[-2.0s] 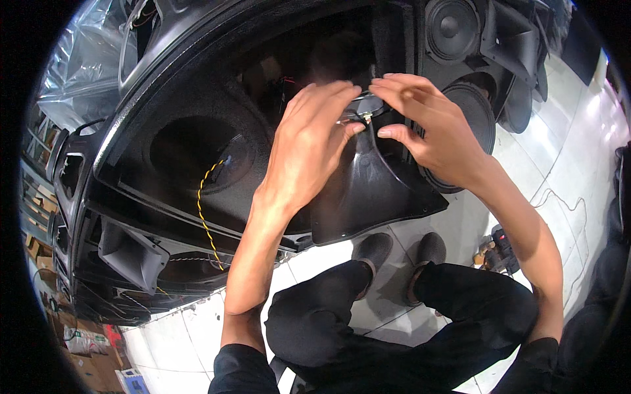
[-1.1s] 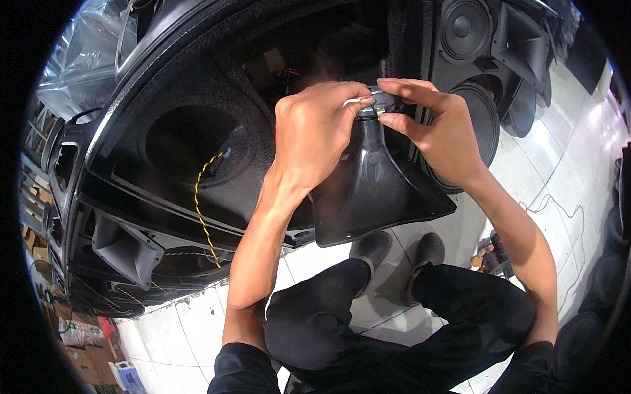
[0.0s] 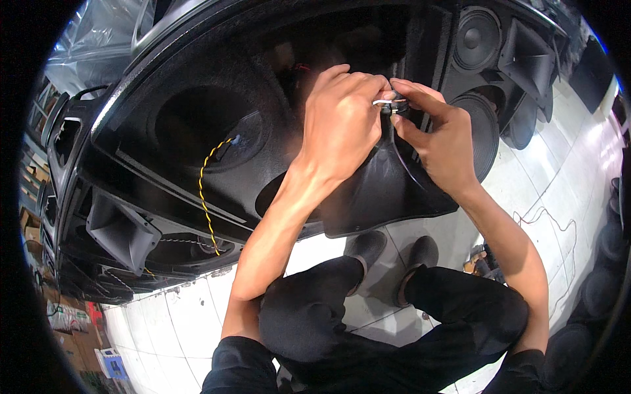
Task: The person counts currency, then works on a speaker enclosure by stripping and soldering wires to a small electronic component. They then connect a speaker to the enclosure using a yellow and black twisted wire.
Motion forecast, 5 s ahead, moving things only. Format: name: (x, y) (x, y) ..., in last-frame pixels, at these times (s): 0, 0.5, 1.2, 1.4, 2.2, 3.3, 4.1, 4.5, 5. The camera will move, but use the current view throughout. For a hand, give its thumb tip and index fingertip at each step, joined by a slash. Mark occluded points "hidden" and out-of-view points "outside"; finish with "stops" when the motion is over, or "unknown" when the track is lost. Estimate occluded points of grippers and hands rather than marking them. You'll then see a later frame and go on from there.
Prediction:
blue spool of solder wire: hidden hidden hidden hidden hidden hidden (234, 239) (452, 189) (452, 205)
orange-handled soldering iron: hidden hidden hidden hidden hidden (505, 293) (527, 304) stops
black and white twisted wire: (386, 101) (380, 100) (372, 95) (374, 94) (360, 106) stops
left hand: (379, 97)/(381, 88) (377, 95)/(381, 90) (385, 99)/(383, 89) (381, 100)/(384, 87) (290, 192)/(268, 169) (258, 272)/(254, 273) (247, 254)/(232, 229) (467, 227)/(461, 170) (449, 233)/(469, 193)
right hand: (398, 121)/(397, 89) (393, 119)/(394, 87) (399, 121)/(398, 89) (395, 120)/(394, 91) (511, 155)/(508, 138) (503, 296)/(500, 302) (502, 290)/(505, 281) (491, 242)/(502, 203) (510, 205)/(500, 195)

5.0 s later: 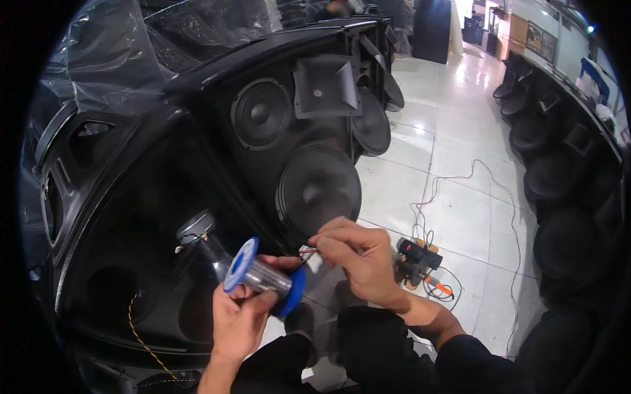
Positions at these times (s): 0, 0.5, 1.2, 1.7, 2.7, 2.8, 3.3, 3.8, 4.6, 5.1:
blue spool of solder wire: (264, 278) (237, 270) (193, 287) (190, 290) (195, 297) (194, 297) (195, 296) (195, 296) (196, 293) (197, 291)
orange-handled soldering iron: (436, 285) (442, 285) (445, 286) (437, 279) (294, 230) (292, 230) (286, 233) (286, 235) (284, 237) (281, 237)
left hand: (273, 297)/(277, 260) (239, 268)/(247, 261) (202, 296)/(198, 275) (213, 298)/(190, 279) (219, 301)/(192, 288) (218, 300)/(192, 288) (220, 301)/(194, 287) (222, 301)/(195, 287) (222, 297)/(195, 284) (225, 296)/(197, 283)
right hand: (320, 244)/(309, 242) (346, 243)/(339, 240) (452, 287)/(440, 288) (461, 305)/(455, 301) (334, 235)/(317, 221) (331, 235)/(314, 222) (324, 237)/(307, 224) (322, 242)/(307, 230) (319, 255)/(310, 235) (316, 254)/(308, 233)

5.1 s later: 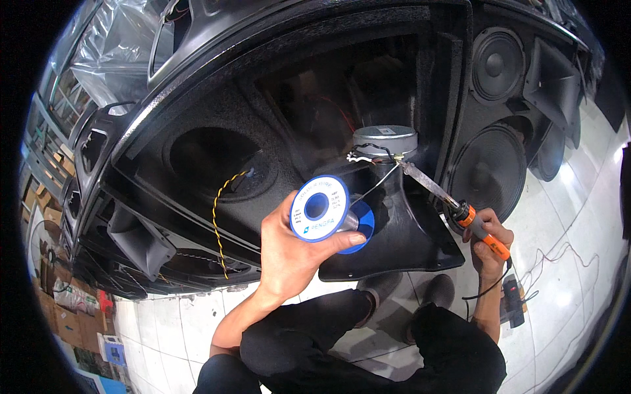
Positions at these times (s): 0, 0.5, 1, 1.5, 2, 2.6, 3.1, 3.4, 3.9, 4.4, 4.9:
blue spool of solder wire: (330, 214) (316, 217) (316, 217) (310, 215) (310, 215) (309, 214) (310, 223) (270, 230) (204, 235) (287, 297) hidden
orange-handled soldering iron: (459, 211) (455, 204) (449, 204) (452, 202) (452, 202) (452, 199) (533, 249) (540, 309) (507, 345) hidden hidden
left hand: (362, 240)/(335, 203) (349, 242)/(321, 204) (349, 243)/(320, 201) (344, 241)/(316, 200) (343, 241)/(313, 199) (344, 240)/(315, 199) (345, 254)/(319, 206) (285, 241)/(268, 197) (210, 230)/(216, 216) (291, 298)/(289, 298) (312, 308)/(313, 311)
right hand: (472, 250)/(483, 224) (476, 239)/(479, 214) (469, 238)/(474, 213) (473, 234)/(476, 215) (473, 234)/(477, 215) (473, 234)/(479, 212) (547, 282)/(544, 263) (545, 322)/(545, 313) (508, 346)/(507, 343) (501, 343)/(501, 340) (520, 342)/(524, 338)

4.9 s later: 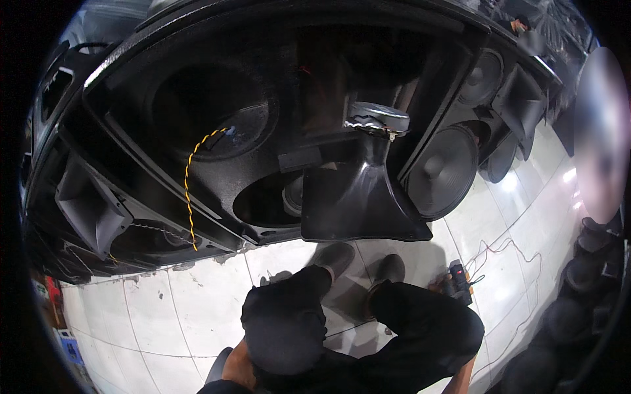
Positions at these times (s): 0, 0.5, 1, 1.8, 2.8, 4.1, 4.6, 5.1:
black horn tweeter with silver driver: (371, 182) (371, 182) (368, 170) (379, 141) (376, 183) (379, 173) (383, 178) (390, 176)
black and white twisted wire: (362, 124) (362, 124) (362, 124) (362, 124) (362, 124) (347, 123) (339, 133) (348, 92)
left hand: (262, 287)/(263, 290) (256, 279)/(255, 281) (318, 215)/(302, 181) (336, 193)/(348, 163) (337, 243)/(350, 227) (332, 235)/(337, 223) (333, 240)/(345, 222) (335, 243)/(348, 223)
right hand: (469, 322)/(472, 319) (394, 254)/(401, 218) (416, 214)/(411, 201) (387, 188)/(383, 195) (445, 160)/(440, 146) (386, 137)/(386, 125) (378, 144)/(379, 135) (409, 99)/(418, 105)

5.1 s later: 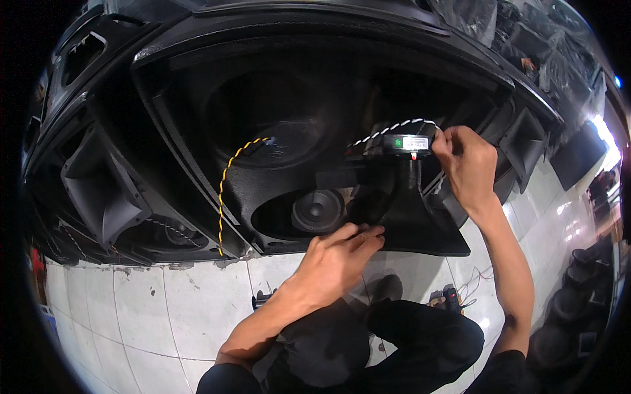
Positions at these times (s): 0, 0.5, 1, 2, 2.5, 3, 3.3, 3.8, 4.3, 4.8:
black horn tweeter with silver driver: (412, 202) (402, 210) (396, 209) (392, 211) (392, 211) (392, 211) (392, 211) (392, 211) (392, 211) (396, 214)
black and white twisted wire: (396, 126) (392, 116) (421, 136) (403, 139) (406, 146) (408, 145) (411, 146) (409, 145) (411, 141) (424, 134)
left hand: (358, 259)/(373, 241) (353, 256)/(362, 242) (363, 252)/(364, 234) (392, 153)/(386, 151) (400, 161)/(396, 159) (397, 162)/(395, 155) (397, 164)/(394, 156) (396, 163)/(392, 155) (398, 164)/(398, 154) (412, 157)/(413, 148)
right hand: (437, 137)/(443, 142) (425, 117)/(424, 115) (437, 160)/(427, 140) (413, 187)/(404, 185) (404, 187)/(400, 182) (404, 181)/(398, 180) (406, 178)/(401, 179) (410, 178)/(410, 174) (409, 186)/(414, 175) (417, 182)/(422, 170)

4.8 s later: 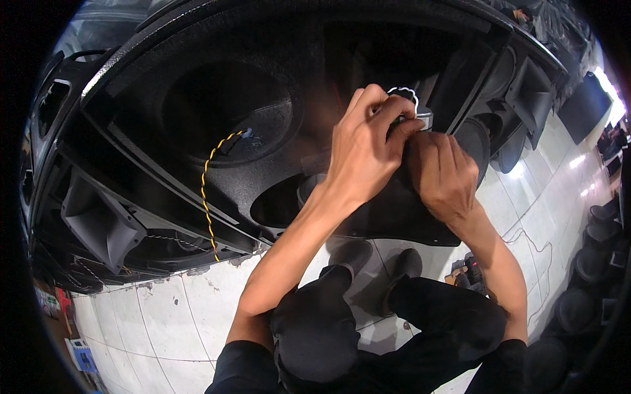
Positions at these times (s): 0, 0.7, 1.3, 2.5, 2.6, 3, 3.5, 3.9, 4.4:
black horn tweeter with silver driver: (396, 192) (402, 196) (415, 186) stops
left hand: (407, 124)/(405, 113) (429, 109)/(408, 89) (423, 108)/(410, 87) (421, 106)/(404, 88) stops
right hand: (418, 152)/(420, 137) (418, 165)/(415, 152) (423, 127)/(415, 145) (428, 129)/(417, 134) stops

